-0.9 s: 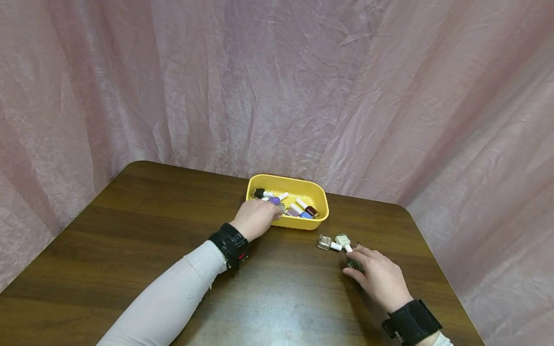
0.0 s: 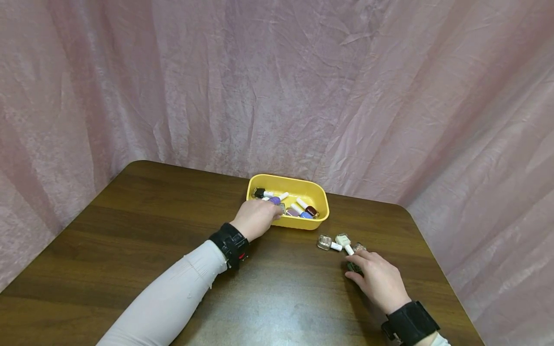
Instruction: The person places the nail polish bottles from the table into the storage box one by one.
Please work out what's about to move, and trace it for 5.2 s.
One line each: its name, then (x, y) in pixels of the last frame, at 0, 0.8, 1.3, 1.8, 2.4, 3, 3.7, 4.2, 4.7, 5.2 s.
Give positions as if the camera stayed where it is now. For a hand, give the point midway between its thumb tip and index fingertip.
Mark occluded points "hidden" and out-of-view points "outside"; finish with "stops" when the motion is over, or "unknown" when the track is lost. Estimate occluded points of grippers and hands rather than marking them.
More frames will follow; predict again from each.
dark green nail polish bottle: (354, 266) (355, 267) (354, 268) (353, 265) (346, 249) (337, 228) (319, 204) (312, 198) (308, 196) (304, 199)
right hand: (343, 266) (344, 267) (345, 268) (343, 266) (337, 249) (326, 228) (309, 205) (303, 198) (300, 197) (297, 199)

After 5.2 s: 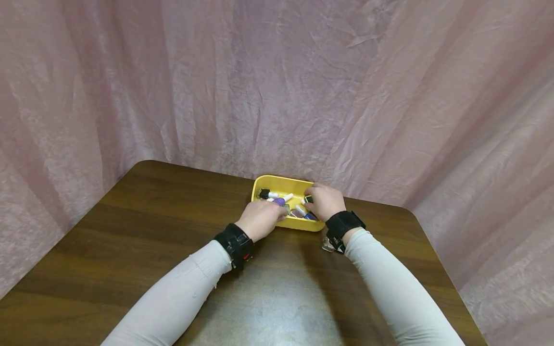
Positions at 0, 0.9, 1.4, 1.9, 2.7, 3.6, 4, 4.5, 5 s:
right hand: (301, 200) (302, 207) (301, 208) (302, 205) (309, 204) (320, 218) (326, 224) (335, 233) (336, 238)

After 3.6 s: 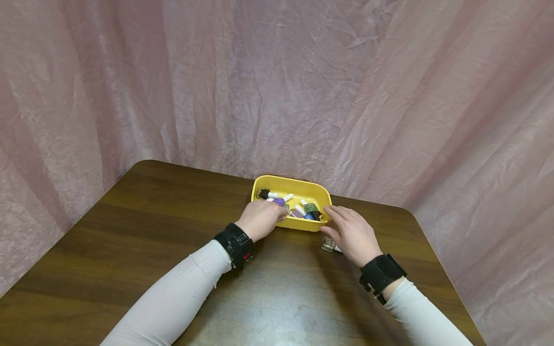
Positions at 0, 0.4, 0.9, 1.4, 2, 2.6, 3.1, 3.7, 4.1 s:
right hand: (320, 218) (326, 224) (334, 233) (336, 238) (340, 244) (344, 249) (347, 251) (348, 249) (349, 247)

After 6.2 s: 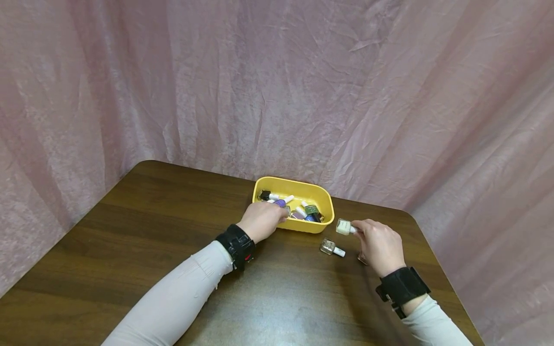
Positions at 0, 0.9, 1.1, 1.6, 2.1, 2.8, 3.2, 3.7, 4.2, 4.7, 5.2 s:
pale mint nail polish bottle: (344, 227) (326, 212) (322, 210) (316, 209) (314, 212) (311, 214) stops
right hand: (351, 228) (332, 214) (328, 210) (322, 210) (318, 213) (315, 213) (316, 214) (314, 208) (312, 208) (318, 212) (327, 216)

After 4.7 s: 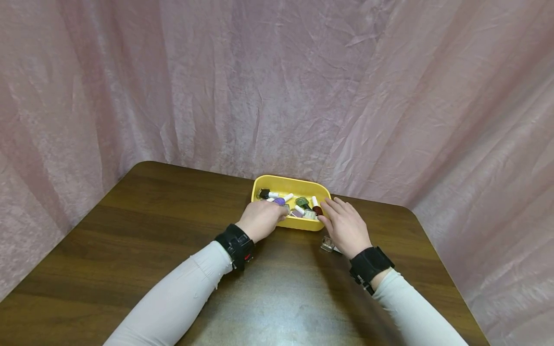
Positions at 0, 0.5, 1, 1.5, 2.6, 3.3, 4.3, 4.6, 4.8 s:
right hand: (317, 210) (326, 214) (332, 221) (342, 229) (357, 244) (361, 251) stops

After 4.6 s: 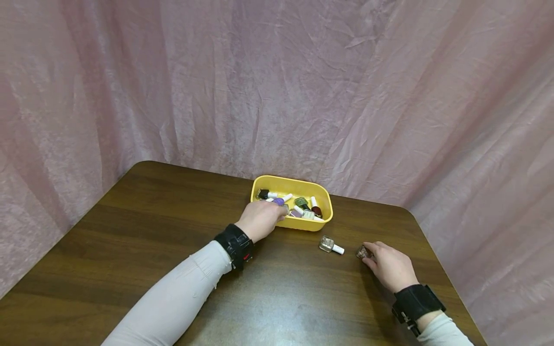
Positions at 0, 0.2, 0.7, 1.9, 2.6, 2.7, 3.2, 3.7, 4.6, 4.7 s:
bronze glitter nail polish bottle: (363, 253) (363, 253) (363, 249) (345, 230) (330, 220) (327, 219) (321, 214) (317, 208) (313, 202) (312, 202)
right hand: (360, 252) (360, 251) (361, 247) (341, 229) (326, 219) (325, 219) (318, 214) (313, 209) (308, 205) (307, 205)

